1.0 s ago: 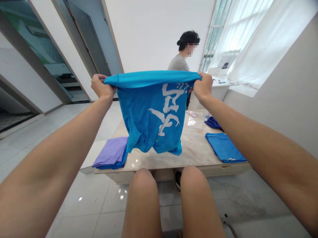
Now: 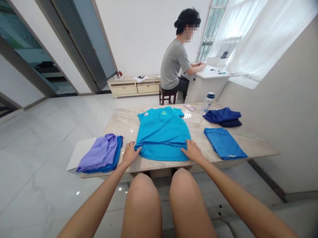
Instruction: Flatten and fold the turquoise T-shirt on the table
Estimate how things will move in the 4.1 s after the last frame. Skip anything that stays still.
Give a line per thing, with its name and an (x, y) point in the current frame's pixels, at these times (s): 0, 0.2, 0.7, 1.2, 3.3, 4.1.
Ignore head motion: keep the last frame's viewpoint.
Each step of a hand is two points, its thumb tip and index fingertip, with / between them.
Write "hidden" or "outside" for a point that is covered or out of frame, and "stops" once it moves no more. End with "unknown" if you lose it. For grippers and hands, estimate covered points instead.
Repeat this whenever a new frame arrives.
turquoise T-shirt: (163, 134) (163, 134) (164, 134) (160, 145) (151, 76) (160, 130)
left hand: (140, 148)/(136, 143) (141, 147)/(139, 143) (132, 145)/(131, 141) (134, 144)/(136, 138) outside (131, 148)/(132, 145)
right hand: (182, 148)/(185, 143) (186, 147)/(185, 144) (201, 149)/(199, 148) (174, 164)/(173, 159) (239, 24)/(232, 16) unknown

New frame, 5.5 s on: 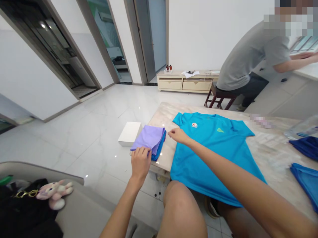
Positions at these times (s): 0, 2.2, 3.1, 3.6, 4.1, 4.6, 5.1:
turquoise T-shirt: (215, 153) (216, 164) (222, 171) (221, 173) (221, 173) (212, 167) (210, 166)
left hand: (149, 151)/(150, 151) (179, 185)/(171, 185) (174, 210)/(167, 208) outside/(184, 229) (173, 142)/(172, 142) (180, 131)/(178, 128) (174, 129)/(170, 129)
right hand: (170, 134)/(170, 138) (263, 228)/(257, 230) outside outside outside (246, 170)/(243, 163) (236, 166)/(230, 160)

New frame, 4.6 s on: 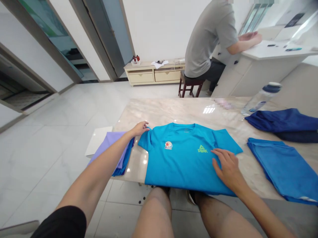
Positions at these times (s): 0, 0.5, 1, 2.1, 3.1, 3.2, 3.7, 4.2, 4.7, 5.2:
left hand: (150, 130)/(149, 127) (143, 130)/(138, 130) unknown
right hand: (214, 159)/(211, 152) (206, 155)/(201, 150) (206, 154)/(201, 152) (206, 154)/(203, 152) (225, 138)/(230, 141) (227, 140)/(232, 141) (225, 136)/(232, 138) unknown

